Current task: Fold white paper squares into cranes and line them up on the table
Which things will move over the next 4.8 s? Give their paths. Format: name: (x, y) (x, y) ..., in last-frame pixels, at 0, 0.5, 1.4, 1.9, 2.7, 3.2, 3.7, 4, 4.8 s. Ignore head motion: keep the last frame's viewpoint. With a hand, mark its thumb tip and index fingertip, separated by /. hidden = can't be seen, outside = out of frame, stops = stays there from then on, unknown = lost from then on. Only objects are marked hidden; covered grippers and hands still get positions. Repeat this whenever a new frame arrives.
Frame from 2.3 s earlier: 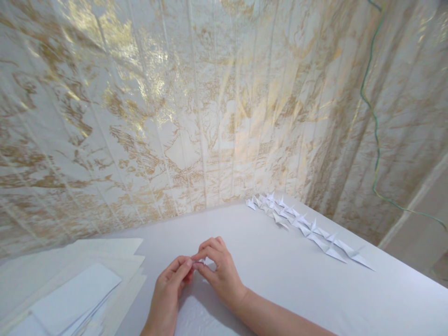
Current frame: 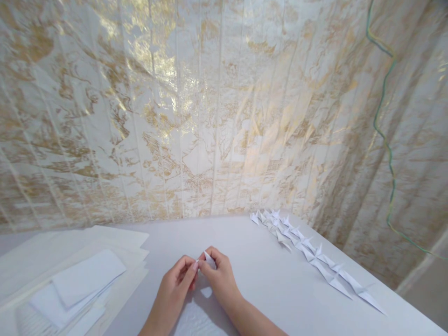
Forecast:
white paper crane: (204, 260) (206, 260) (205, 263) (206, 267) (202, 273) (195, 273) (199, 269) stops
left hand: (202, 262)/(198, 278) (198, 260)/(197, 278) (196, 262)/(194, 279) (199, 264)/(195, 281) (197, 264)/(196, 273) (192, 257)/(189, 268) (196, 268)/(200, 262) (192, 264)/(194, 259) (195, 261)/(191, 273)
right hand: (199, 259)/(199, 266) (196, 260)/(199, 268) (197, 262)/(198, 267) (196, 261)/(200, 270) (198, 259)/(196, 268) (196, 260)/(196, 253) (206, 259)/(202, 263) (203, 268)/(196, 264) (196, 260)/(202, 266)

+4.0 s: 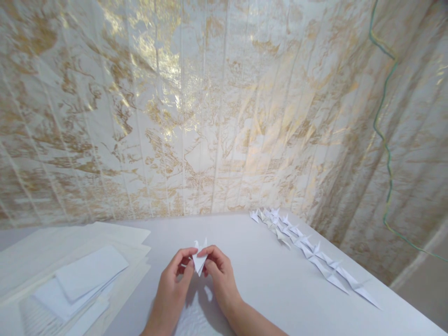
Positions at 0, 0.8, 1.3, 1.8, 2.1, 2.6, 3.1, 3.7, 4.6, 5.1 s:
left hand: (195, 259)/(196, 254) (197, 256)/(194, 268) (198, 257)/(193, 268) (192, 255)/(188, 249) (196, 255)/(193, 258) (197, 256)/(195, 262) (199, 256)/(197, 264) (201, 259)/(197, 262) (208, 263)/(203, 275) (208, 263)/(205, 275)
right hand: (205, 263)/(199, 259) (198, 255)/(204, 261) (200, 256)/(204, 248) (197, 256)/(203, 261) (200, 254)/(204, 261) (199, 255)/(203, 261) (199, 255)/(200, 265) (199, 257)/(198, 256) (203, 254)/(203, 255) (200, 254)/(205, 263)

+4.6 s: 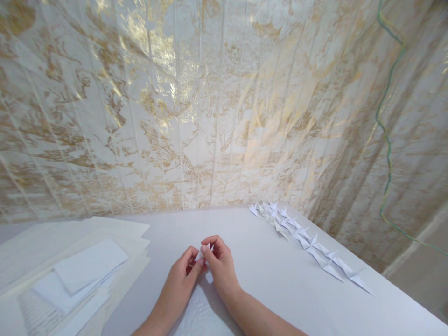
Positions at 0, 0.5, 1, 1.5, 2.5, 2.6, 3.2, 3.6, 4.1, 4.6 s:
left hand: (207, 255)/(202, 267) (207, 255)/(205, 267) (207, 257)/(201, 269) (207, 256)/(203, 271) (210, 264)/(197, 274) (210, 264)/(199, 274) (213, 263)/(210, 272) (213, 264)/(210, 279) (203, 252)/(208, 274) (203, 254)/(205, 278)
right hand: (201, 247)/(202, 248) (199, 246)/(204, 255) (198, 248)/(202, 256) (197, 248)/(201, 256) (203, 243)/(206, 255) (204, 243)/(204, 255) (208, 239)/(206, 252) (206, 240)/(204, 253) (207, 240)/(209, 254) (210, 238)/(209, 253)

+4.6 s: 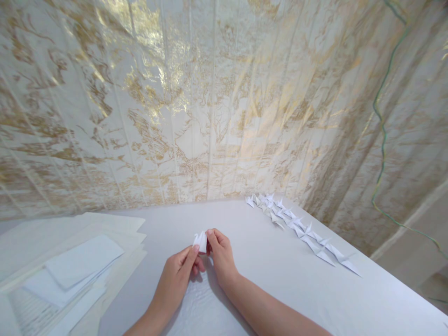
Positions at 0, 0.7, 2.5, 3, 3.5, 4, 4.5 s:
white paper crane: (200, 242) (196, 238) (193, 246) (192, 245) (191, 242) (190, 247) (256, 229)
left hand: (199, 246)/(202, 268) (196, 242)/(201, 254) (191, 239)/(199, 267) (191, 238)/(198, 268) (188, 237)/(193, 252) (195, 253)/(194, 240) (202, 249)/(201, 242)

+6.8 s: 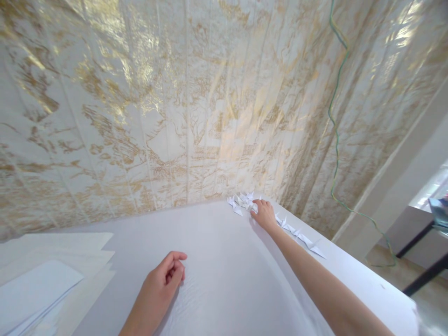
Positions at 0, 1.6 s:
right hand: (251, 209)/(253, 203) (263, 220)/(254, 216)

